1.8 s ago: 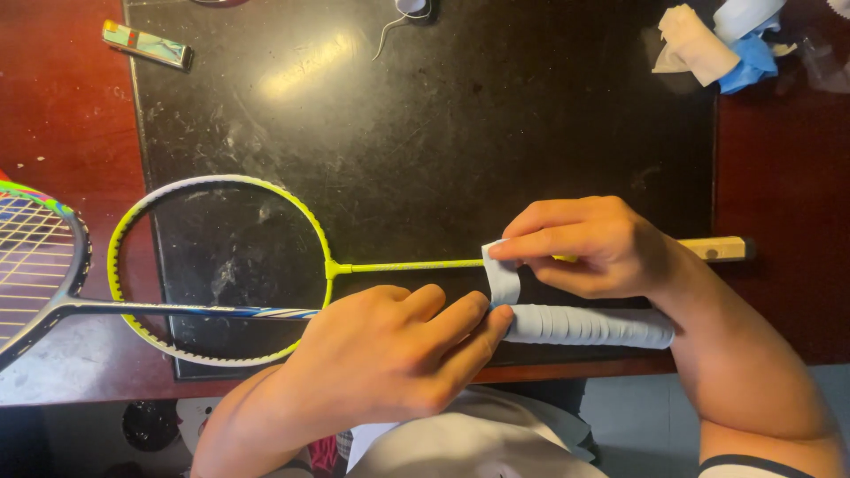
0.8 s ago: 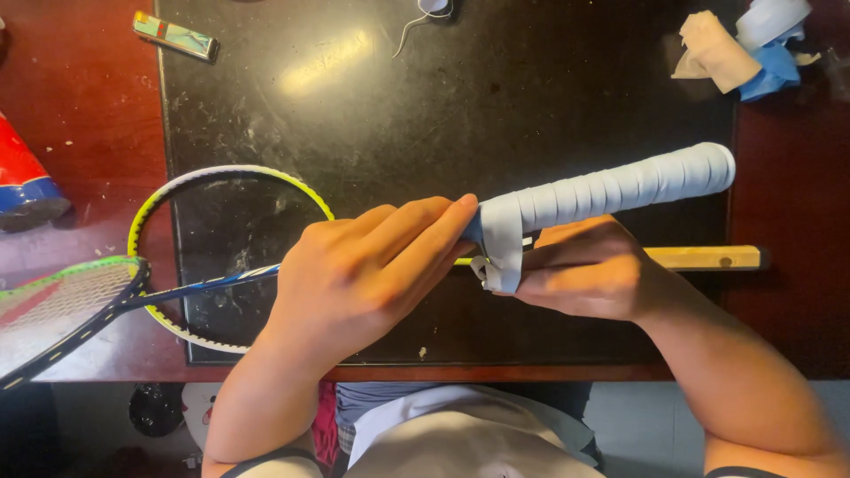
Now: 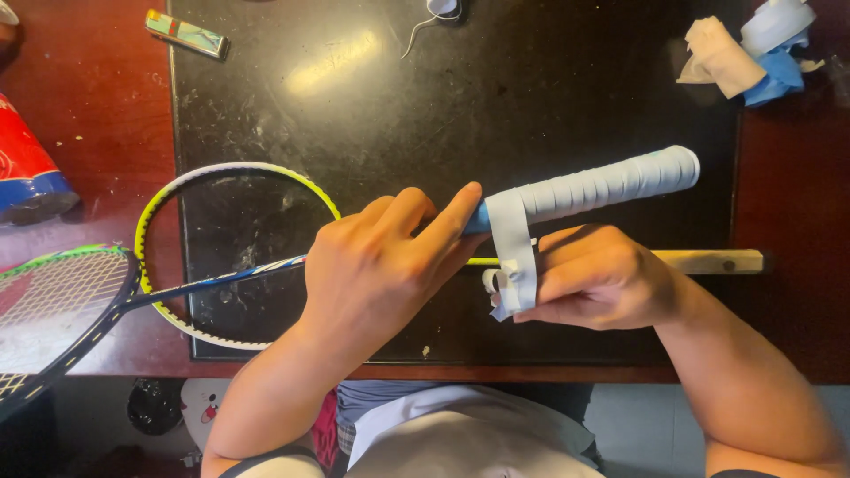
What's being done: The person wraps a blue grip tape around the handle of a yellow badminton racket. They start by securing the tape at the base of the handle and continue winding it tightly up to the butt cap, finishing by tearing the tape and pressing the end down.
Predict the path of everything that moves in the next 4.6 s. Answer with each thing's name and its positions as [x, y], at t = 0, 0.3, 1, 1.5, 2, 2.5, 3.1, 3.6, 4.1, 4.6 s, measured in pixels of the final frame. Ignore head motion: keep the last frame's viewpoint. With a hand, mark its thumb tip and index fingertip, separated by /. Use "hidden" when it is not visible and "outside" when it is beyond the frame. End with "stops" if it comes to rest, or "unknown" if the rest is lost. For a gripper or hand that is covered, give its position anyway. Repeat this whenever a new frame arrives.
dark blue strung badminton racket: [266, 268] [281, 280] [253, 271] [241, 273] [280, 276] [273, 277] [216, 285] [269, 281] [230, 275] [220, 284]
pale blue grip tape: [571, 199] [568, 260] [615, 286] [586, 200] [580, 251] [581, 303] [546, 198] [562, 243] [602, 274] [552, 211]
left hand: [470, 245]/[474, 184] [487, 280]/[496, 224] [479, 304]/[501, 245] [445, 251]/[460, 190] [457, 296]/[498, 244] [449, 327]/[501, 271] [423, 239]/[440, 189] [465, 299]/[485, 258] [450, 295]/[471, 247] [427, 252]/[442, 201]
right hand: [523, 322]/[520, 310] [571, 304]/[576, 296] [539, 282]/[519, 247] [514, 306]/[516, 297] [590, 263]/[609, 249] [527, 233]/[527, 210] [541, 300]/[530, 290] [578, 243]/[587, 227] [538, 262]/[532, 241] [555, 295]/[541, 290]

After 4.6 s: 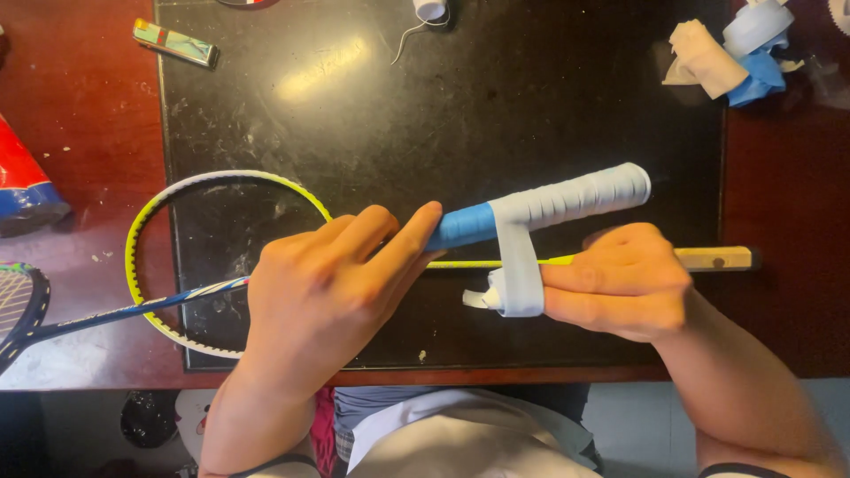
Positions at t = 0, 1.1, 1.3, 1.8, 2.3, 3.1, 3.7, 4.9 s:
dark blue strung badminton racket: [210, 289] [200, 291] [209, 289] [246, 281] [230, 271] [210, 279] [228, 270] [216, 265]
pale blue grip tape: [545, 212] [557, 193] [552, 200] [555, 233] [577, 287] [562, 212] [550, 237] [573, 230]
left hand: [420, 255]/[434, 203] [412, 253]/[425, 194] [425, 248]/[433, 195] [450, 297]/[466, 249] [449, 308]/[467, 259] [419, 251]/[433, 200] [427, 296]/[463, 253] [420, 248]/[444, 204]
right hand: [549, 296]/[534, 292] [526, 259]/[527, 247] [550, 278]/[552, 270] [584, 226]/[575, 208] [562, 238]/[547, 222] [576, 266]/[575, 254] [579, 228]/[565, 211] [608, 242]/[604, 226]

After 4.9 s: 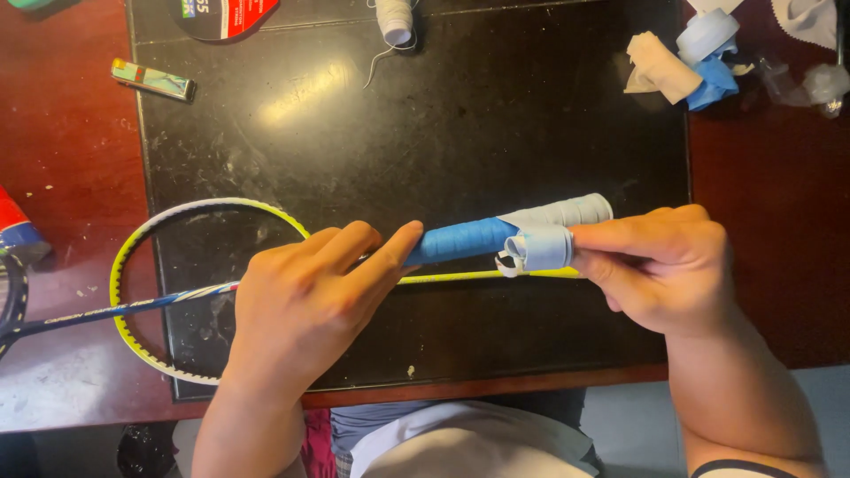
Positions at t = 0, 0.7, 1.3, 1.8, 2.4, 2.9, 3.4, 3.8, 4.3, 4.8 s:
dark blue strung badminton racket: [197, 293] [210, 274] [185, 289] [184, 290] [177, 304] [181, 290] [160, 308] [173, 310] [187, 296] [162, 296]
pale blue grip tape: [545, 239] [533, 253] [571, 258] [531, 219] [538, 232] [534, 252] [576, 226] [545, 202] [558, 217] [551, 231]
left hand: [396, 265]/[416, 223] [408, 304]/[435, 266] [394, 292]/[399, 247] [383, 258]/[389, 200] [389, 298]/[412, 259] [398, 314]/[419, 271] [380, 291]/[390, 235] [373, 257]/[388, 204] [392, 288]/[426, 246] [390, 298]/[398, 255]
right hand: [578, 249]/[572, 234] [564, 245]/[547, 232] [568, 255]/[551, 235] [556, 252]/[549, 234] [566, 231]/[552, 217] [562, 245]/[538, 236] [567, 237]/[554, 220] [572, 231]/[565, 212] [588, 208]/[568, 197] [580, 229]/[556, 213]

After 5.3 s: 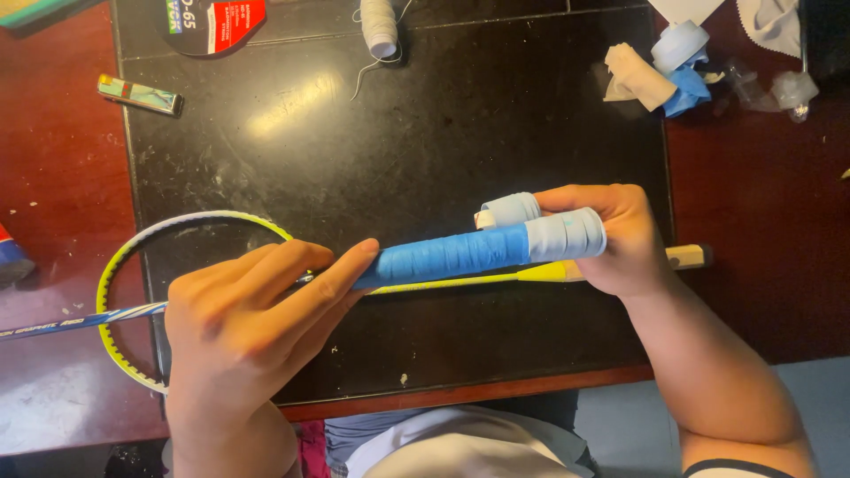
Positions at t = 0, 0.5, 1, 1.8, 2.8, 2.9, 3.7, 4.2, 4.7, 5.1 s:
dark blue strung badminton racket: [139, 312] [153, 298] [162, 294] [166, 305] [144, 295] [156, 294] [217, 300] [211, 307] [219, 294] [201, 310]
pale blue grip tape: [538, 226] [536, 200] [540, 212] [573, 224] [590, 218] [582, 224] [557, 213] [544, 216] [535, 203] [525, 203]
left hand: [351, 292]/[367, 247] [357, 252]/[362, 204] [361, 253]/[367, 200] [388, 289]/[397, 235] [361, 297]/[375, 246] [374, 301]/[385, 253] [510, 242]/[512, 227] [501, 258]/[498, 233] [471, 300]/[463, 271] [471, 296]/[475, 247]
right hand: [538, 235]/[524, 209] [553, 225]/[538, 202] [570, 227]/[560, 213] [612, 216]/[587, 203] [628, 201]/[604, 199] [615, 200]/[589, 194] [587, 203]/[571, 188] [571, 203]/[558, 197] [563, 195]/[547, 191] [557, 196]/[539, 187]

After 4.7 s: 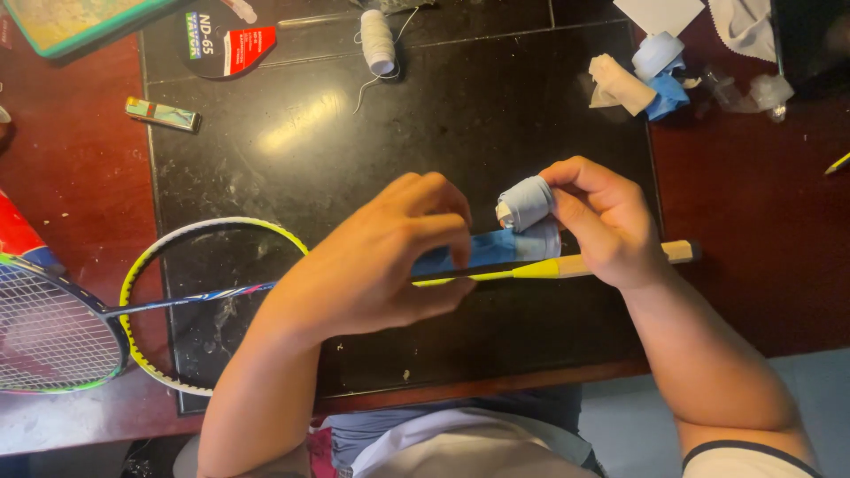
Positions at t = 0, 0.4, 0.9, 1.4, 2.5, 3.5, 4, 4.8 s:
dark blue strung badminton racket: [228, 293] [212, 304] [153, 309] [157, 282] [129, 303] [120, 286] [128, 315] [179, 252]
pale blue grip tape: [526, 206] [518, 207] [515, 217] [555, 209] [547, 232] [523, 207] [527, 230] [563, 174]
left hand: [463, 293]/[455, 265] [465, 291]/[469, 246] [423, 259]/[425, 198] [438, 253]/[454, 196] [423, 245]/[448, 194] [386, 259]/[448, 193] [393, 248]/[449, 182] [450, 304]/[496, 259]
right hand: [552, 197]/[537, 194] [548, 199]/[530, 191] [525, 230]/[522, 218] [595, 215]/[588, 193] [584, 234]/[573, 214] [536, 214]/[520, 200] [555, 225]/[535, 211] [593, 174]/[574, 167]

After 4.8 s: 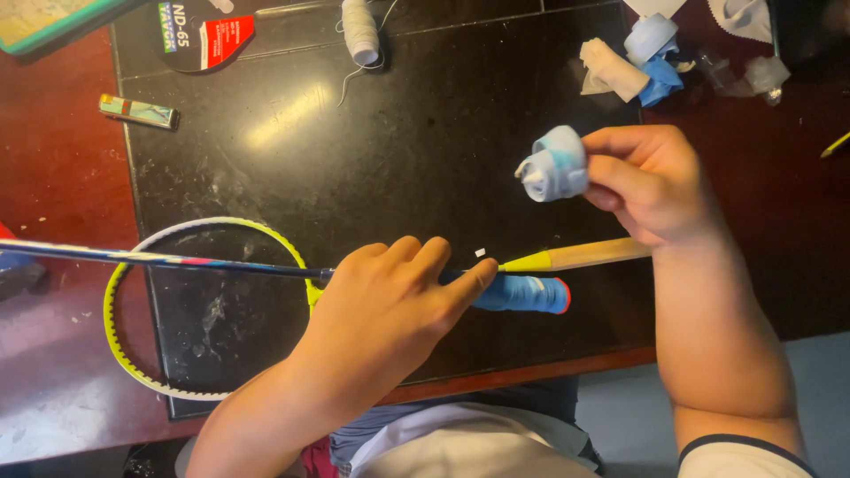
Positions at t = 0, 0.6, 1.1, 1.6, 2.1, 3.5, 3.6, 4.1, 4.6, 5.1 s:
dark blue strung badminton racket: [159, 259] [176, 295] [223, 308] [222, 310] [197, 305] [211, 325] [214, 326] [225, 324] [226, 337] [219, 347]
pale blue grip tape: [555, 165] [638, 116] [686, 105] outside outside [567, 30] stops
left hand: [442, 301]/[488, 254] [453, 259]/[477, 196] [415, 250]/[430, 189] [411, 258]/[410, 199] [410, 269]/[399, 225] [430, 288]/[419, 258] [427, 286]/[417, 257] [431, 280]/[414, 261] [419, 271]/[403, 259] [425, 275]/[396, 280]
right hand: [586, 163]/[566, 157] [668, 112]/[664, 104] [693, 103]/[708, 92] [639, 21]/[656, 1] [580, 15]/outside [516, 222]/[516, 211] [513, 249]/[514, 211] [510, 245]/[512, 230] [512, 243]/[514, 230] [506, 238]/[512, 230]

